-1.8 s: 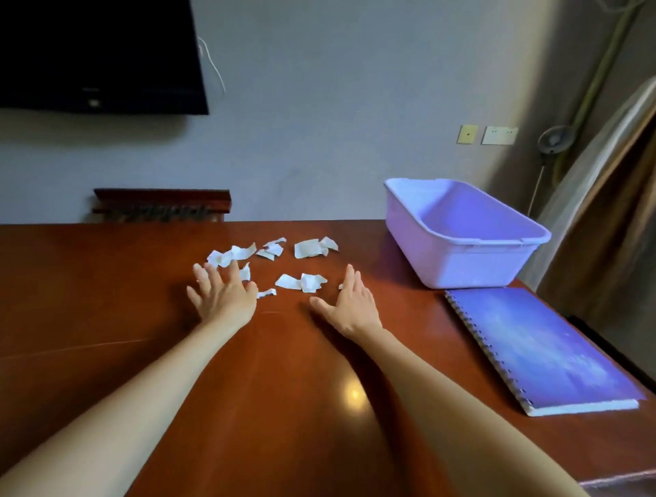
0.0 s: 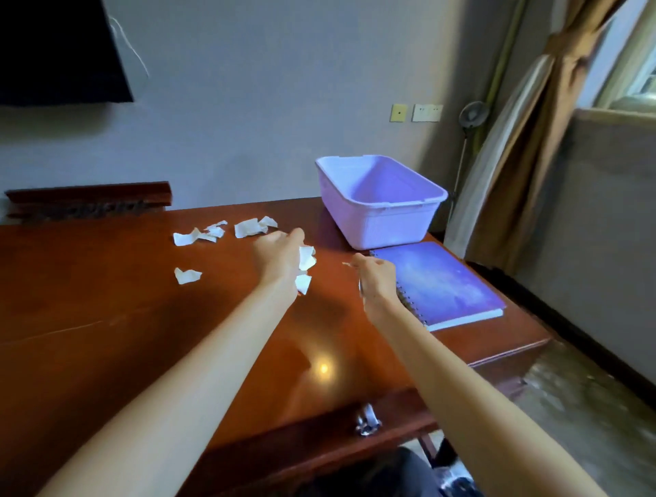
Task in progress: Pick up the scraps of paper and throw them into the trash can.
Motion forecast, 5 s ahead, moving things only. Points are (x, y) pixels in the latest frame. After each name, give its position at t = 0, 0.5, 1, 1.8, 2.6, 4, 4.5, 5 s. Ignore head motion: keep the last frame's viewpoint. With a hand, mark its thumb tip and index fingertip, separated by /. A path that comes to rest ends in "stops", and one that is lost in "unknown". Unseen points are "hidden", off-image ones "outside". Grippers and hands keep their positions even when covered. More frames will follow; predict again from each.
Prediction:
bunch of white paper scraps: (304, 268) (534, 456) outside hidden hidden hidden hidden hidden
small white paper scrap: (359, 282) outside outside hidden hidden hidden hidden hidden
bunch of white paper scraps: (199, 236) (199, 236) (199, 236) (199, 236) (199, 236) (217, 226) (212, 233) (178, 243)
bunch of larger white paper scraps: (253, 226) (253, 226) (253, 226) (253, 226) (253, 226) (242, 230) (251, 232) (271, 245)
left hand: (308, 234)/(308, 247) (559, 420)/(568, 441) (500, 495)/outside (494, 479)/(501, 483) (297, 290)/(295, 285) (222, 233)/(210, 217) (218, 229)/(211, 223) (179, 235)/(184, 247)
right hand: (353, 263)/(354, 275) (567, 468)/(580, 485) outside outside (354, 319)/(347, 307) (232, 227)/(235, 213) (244, 231)/(252, 223) (250, 245)/(249, 248)

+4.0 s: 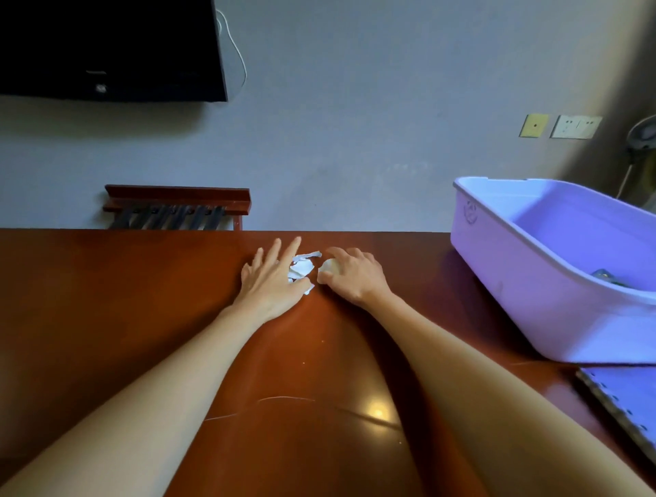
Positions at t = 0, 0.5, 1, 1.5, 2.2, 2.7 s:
bunch of white paper scraps: (301, 268) (295, 288) (231, 328) hidden hidden outside
bunch of larger white paper scraps: (329, 268) (343, 275) (376, 308) outside outside outside
left hand: (306, 277)/(293, 249) (305, 277)/(294, 264) (246, 292)/(250, 314) outside outside outside
right hand: (321, 271)/(327, 248) (341, 284)/(352, 270) (356, 323)/(356, 330) outside outside outside

